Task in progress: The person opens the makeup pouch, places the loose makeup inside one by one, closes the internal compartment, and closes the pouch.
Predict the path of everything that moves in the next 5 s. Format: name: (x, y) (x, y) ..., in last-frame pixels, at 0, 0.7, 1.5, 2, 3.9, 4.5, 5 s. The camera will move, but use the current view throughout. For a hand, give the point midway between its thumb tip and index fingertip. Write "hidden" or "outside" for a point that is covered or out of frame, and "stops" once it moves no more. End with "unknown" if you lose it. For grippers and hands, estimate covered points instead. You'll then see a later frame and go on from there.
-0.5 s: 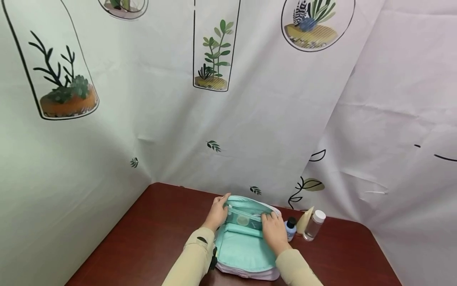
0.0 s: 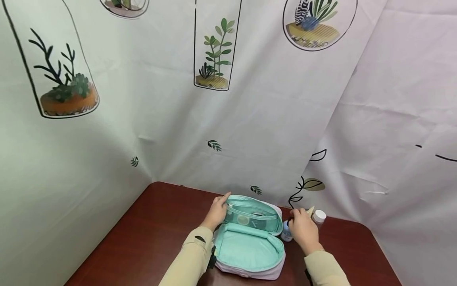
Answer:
blue bottle with black cap: (286, 231) (287, 231) (290, 233) (266, 236) (238, 256) stops
cream cosmetic tube: (308, 214) (308, 214) (308, 214) (308, 214) (308, 214) (301, 224) (297, 219)
right hand: (289, 220) (288, 224) (290, 226) (268, 230) (306, 211) (303, 219) (299, 213)

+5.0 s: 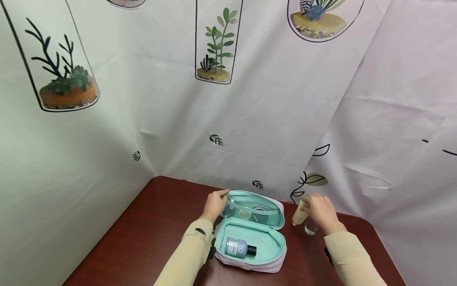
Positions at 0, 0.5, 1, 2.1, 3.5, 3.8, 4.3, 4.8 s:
cream cosmetic tube: (300, 214) (284, 218) (247, 229) (243, 241) stops
clear bottle with white cap: (312, 226) (312, 226) (312, 226) (312, 226) (314, 222) (314, 222) (305, 217) (262, 223)
right hand: (301, 208) (288, 210) (259, 228) (254, 245) (316, 212) (315, 214) (303, 206) (270, 217)

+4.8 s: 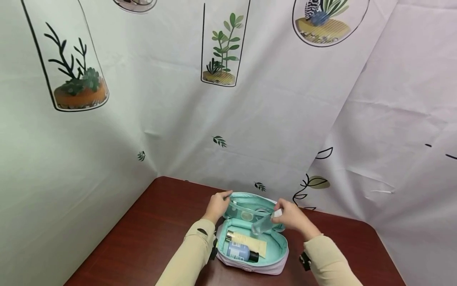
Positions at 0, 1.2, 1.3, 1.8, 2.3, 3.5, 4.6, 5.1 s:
clear bottle with white cap: (266, 223) (248, 230) (247, 230) (247, 231) (258, 231) stops
left hand: (228, 196) (228, 196) (228, 196) (228, 196) (229, 197) (280, 222) (266, 219) (255, 217)
right hand: (273, 219) (254, 234) (252, 234) (252, 237) (277, 216) (283, 215) stops

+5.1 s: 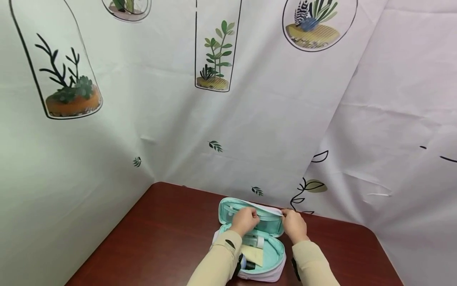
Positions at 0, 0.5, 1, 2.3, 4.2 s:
left hand: (251, 222) (237, 218) (218, 215) (218, 203) (238, 236)
right hand: (281, 217) (281, 216) (281, 216) (283, 220) (273, 227)

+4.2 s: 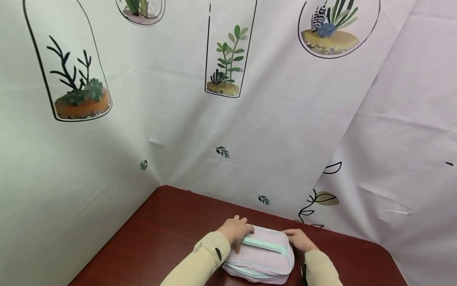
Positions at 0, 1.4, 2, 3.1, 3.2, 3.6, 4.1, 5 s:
right hand: (280, 240) (293, 246) (293, 245) (280, 247) (279, 245) (277, 245) (276, 245) (275, 250)

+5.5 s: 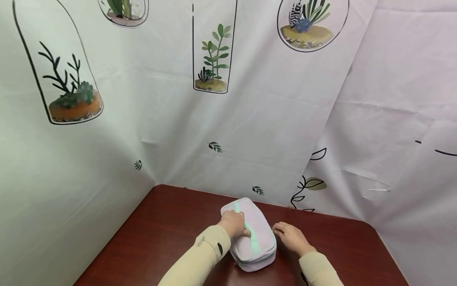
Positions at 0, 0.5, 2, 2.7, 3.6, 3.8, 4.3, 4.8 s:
left hand: (242, 231) (244, 234) (246, 241) (243, 236) (245, 231) (246, 230) (247, 230) (218, 223)
right hand: (271, 236) (276, 239) (279, 240) (280, 240) (278, 243) (278, 243) (275, 245) (279, 243)

